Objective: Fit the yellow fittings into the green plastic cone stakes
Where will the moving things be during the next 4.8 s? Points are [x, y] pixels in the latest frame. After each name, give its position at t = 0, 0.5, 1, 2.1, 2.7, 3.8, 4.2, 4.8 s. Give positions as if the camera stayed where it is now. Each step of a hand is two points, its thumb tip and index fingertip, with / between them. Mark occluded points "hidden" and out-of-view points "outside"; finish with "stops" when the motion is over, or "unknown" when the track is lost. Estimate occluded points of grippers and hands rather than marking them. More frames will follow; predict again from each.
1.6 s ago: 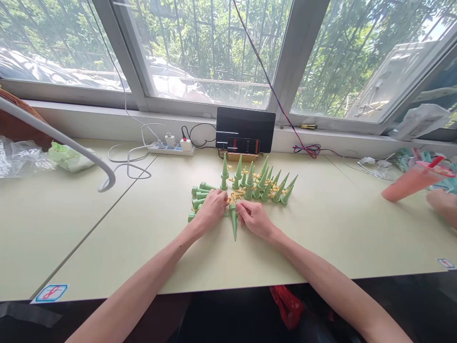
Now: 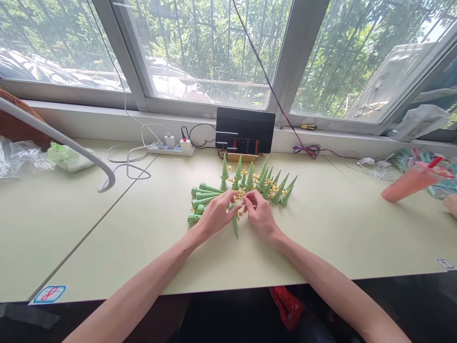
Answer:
green plastic cone stake: [234, 221] [235, 222] [233, 211] [234, 212] stops
left hand: [239, 205]/[239, 199] [237, 206]/[238, 206] [231, 196]/[234, 198] [234, 198]/[236, 199] stops
right hand: [245, 198]/[244, 201] [244, 198]/[243, 201] [245, 197]/[245, 202] [247, 196]/[245, 202] [240, 202]/[238, 203] [239, 201]/[241, 214] [239, 204]/[239, 206] [239, 202]/[240, 209]

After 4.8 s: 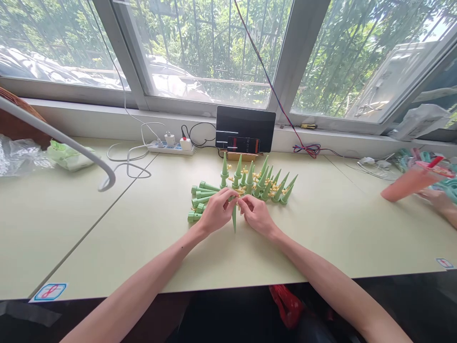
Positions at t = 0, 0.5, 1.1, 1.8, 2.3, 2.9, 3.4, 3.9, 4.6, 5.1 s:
green plastic cone stake: [234, 214] [232, 214] [233, 214] [234, 212] [235, 209] [231, 205] stops
left hand: [236, 199]/[239, 200] [235, 199]/[237, 200] [236, 199]/[238, 200] [238, 203]/[239, 199] [241, 210]/[244, 201] [237, 204]/[241, 198] stops
right hand: [239, 201]/[240, 208] [239, 202]/[240, 209] [240, 199]/[242, 211] [241, 199]/[244, 211] [243, 196]/[249, 213] [240, 201]/[241, 203] [241, 200]/[244, 208] [241, 199]/[242, 207] stops

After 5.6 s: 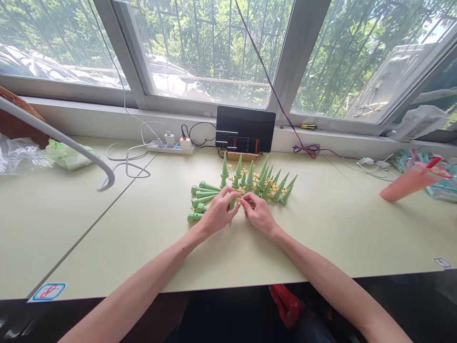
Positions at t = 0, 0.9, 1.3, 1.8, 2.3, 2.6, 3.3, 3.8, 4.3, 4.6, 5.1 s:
green plastic cone stake: [232, 205] [233, 206] [234, 207] [235, 206] [236, 201] [236, 198] [224, 180] [247, 144] [251, 149] stops
left hand: [239, 204]/[242, 200] [239, 206]/[244, 202] [239, 206]/[244, 203] [238, 206]/[245, 202] [241, 202]/[245, 195] [238, 203]/[244, 197] [233, 184]/[229, 187] [259, 149]/[250, 156] [260, 151]/[251, 159] stops
right hand: [242, 200]/[243, 206] [242, 200]/[245, 210] [241, 201]/[245, 209] [242, 201]/[247, 209] [243, 196]/[249, 206] [245, 195]/[251, 205] [234, 209]/[248, 217] [231, 212]/[247, 218] stops

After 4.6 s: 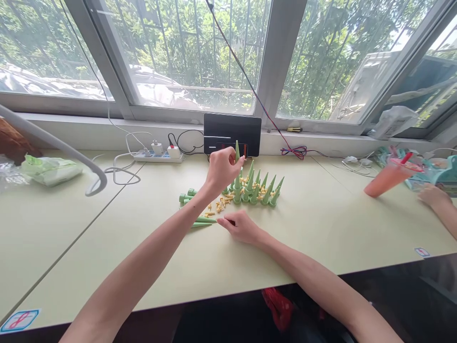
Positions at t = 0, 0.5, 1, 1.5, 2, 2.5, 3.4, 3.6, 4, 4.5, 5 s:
green plastic cone stake: [238, 155] [237, 155] [239, 160] [238, 161] [237, 161] stops
left hand: [245, 156]/[237, 165] [244, 158]/[235, 166] [244, 162]/[236, 170] [243, 165]/[235, 172] [245, 170]/[236, 172] [213, 159]/[213, 169] [212, 162]/[228, 153] [210, 163]/[226, 152] [197, 166]/[200, 165] [210, 205]/[214, 208] [208, 217]/[197, 220]
right hand: [220, 220]/[236, 225] [220, 220]/[236, 224] [220, 220]/[236, 224] [220, 220]/[236, 224] [220, 220]/[236, 224] [219, 221]/[235, 226] [219, 224]/[235, 229] [220, 224]/[235, 228] [220, 223]/[235, 227] [228, 213]/[229, 218] [227, 216]/[225, 216]

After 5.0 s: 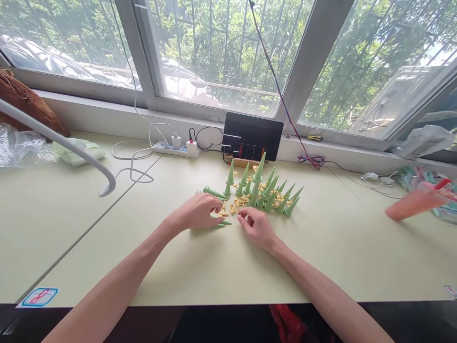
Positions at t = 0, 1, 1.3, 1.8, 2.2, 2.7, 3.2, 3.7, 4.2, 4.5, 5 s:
green plastic cone stake: [211, 226] [214, 228] [222, 227] [232, 217] [232, 219] [235, 218] [235, 216] stops
left hand: [222, 216]/[211, 218] [218, 227]/[216, 231] [230, 218]/[227, 219] [234, 208]/[226, 212] [237, 212]/[227, 218] [240, 214]/[229, 219] [238, 214]/[229, 218] [237, 210]/[228, 216] [192, 204]/[190, 211] [194, 218]/[189, 219] [190, 220]/[183, 226]
right hand: [240, 217]/[237, 218] [241, 217]/[239, 223] [240, 217]/[238, 223] [240, 215]/[238, 221] [235, 222]/[235, 222] [241, 219]/[238, 221] [242, 216]/[239, 219] [243, 221]/[242, 227] [241, 225]/[236, 230] stops

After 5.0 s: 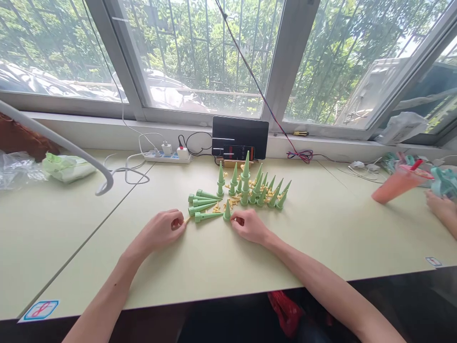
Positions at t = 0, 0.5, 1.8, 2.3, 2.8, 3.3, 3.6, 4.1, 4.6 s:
small yellow fitting: [187, 220] [203, 215] hidden [224, 207] stops
left hand: [186, 223]/[180, 230] [199, 220]/[199, 223] [228, 216]/[224, 224] [221, 210]/[223, 209] stops
right hand: [236, 223]/[233, 228] [234, 219]/[231, 222] [239, 209]/[237, 215] [237, 214]/[236, 214] [236, 214]/[236, 214] [238, 210]/[236, 214] [239, 210]/[237, 212] [243, 210]/[241, 215] [241, 209]/[243, 217]

